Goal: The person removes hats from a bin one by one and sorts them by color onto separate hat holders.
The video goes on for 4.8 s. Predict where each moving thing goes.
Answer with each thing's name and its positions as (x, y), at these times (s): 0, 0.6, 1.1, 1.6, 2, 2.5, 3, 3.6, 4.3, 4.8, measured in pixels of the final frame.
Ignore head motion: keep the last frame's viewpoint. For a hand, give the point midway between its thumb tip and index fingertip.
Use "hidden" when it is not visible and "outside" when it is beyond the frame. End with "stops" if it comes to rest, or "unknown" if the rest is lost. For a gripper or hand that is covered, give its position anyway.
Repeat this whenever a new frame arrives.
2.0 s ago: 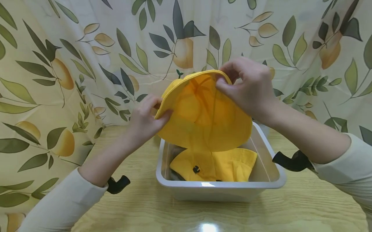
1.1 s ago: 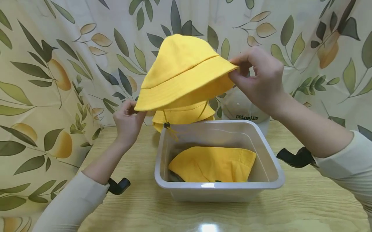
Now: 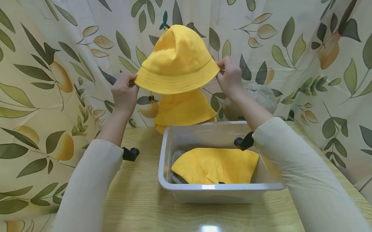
yellow bucket hat: (177, 61) (181, 85) (184, 102) (184, 104) (184, 104) (187, 101) stops
yellow bucket hat: (216, 166) (216, 166) (216, 166) (216, 166) (216, 166) (216, 166) (216, 166) (216, 166) (220, 165) (223, 162)
left hand: (142, 77) (155, 100) (160, 120) (162, 122) (162, 121) (166, 125) (177, 138) (196, 164) (192, 163) (197, 151)
right hand: (224, 67) (220, 88) (223, 107) (222, 112) (222, 110) (231, 103) (234, 118) (247, 148) (255, 168) (255, 168)

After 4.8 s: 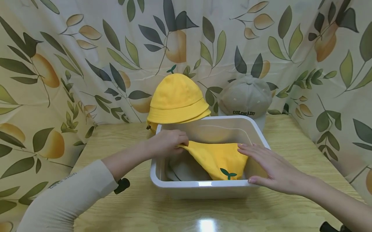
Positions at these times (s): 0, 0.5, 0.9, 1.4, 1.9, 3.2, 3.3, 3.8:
yellow bucket hat: (217, 159) (208, 139) (207, 132) (207, 105) (199, 91) (195, 87) (195, 86) (181, 63)
left hand: (191, 148) (184, 127) (176, 113) (170, 98) (173, 91) (164, 107) (164, 108) (141, 89)
right hand: (249, 164) (251, 159) (253, 156) (257, 129) (234, 113) (250, 79) (248, 79) (244, 65)

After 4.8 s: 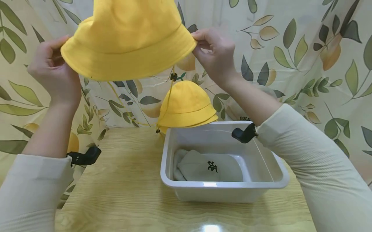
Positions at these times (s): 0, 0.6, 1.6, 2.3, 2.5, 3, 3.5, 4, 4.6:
yellow bucket hat: (131, 34) (147, 49) (181, 81) (185, 98) (185, 100) (184, 98) stops
left hand: (80, 42) (112, 66) (157, 95) (163, 116) (165, 118) (165, 117) (165, 106) (177, 96) (218, 91)
right hand: (198, 40) (197, 53) (220, 86) (222, 105) (222, 110) (221, 109) (223, 111) (234, 105) (258, 128)

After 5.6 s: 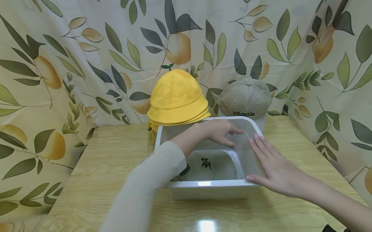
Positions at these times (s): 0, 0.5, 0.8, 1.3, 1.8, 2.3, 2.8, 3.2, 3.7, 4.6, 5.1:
gray baseball cap with black letter R: (203, 166) (203, 166) (207, 166) (207, 164) (202, 159) (199, 159) (206, 155) (212, 148) (210, 146) (227, 127) (230, 116)
left hand: (247, 140) (239, 154) (236, 161) (233, 154) (226, 138) (213, 134) (207, 125) (215, 128) (214, 125) (210, 128) (203, 109)
right hand: (255, 158) (255, 159) (254, 159) (255, 159) (255, 158) (255, 158) (256, 154) (238, 116) (226, 110) (252, 97) (263, 95)

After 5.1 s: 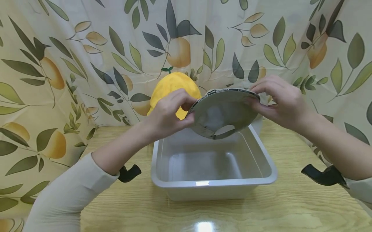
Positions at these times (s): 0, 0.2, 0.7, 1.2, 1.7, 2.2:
gray baseball cap with black letter R: (224, 113) (225, 101) (224, 71) (243, 48) (247, 65) (245, 88)
left hand: (201, 109) (202, 102) (209, 87) (218, 71) (232, 86) (235, 107)
right hand: (257, 97) (257, 91) (261, 83) (279, 72) (280, 84) (275, 107)

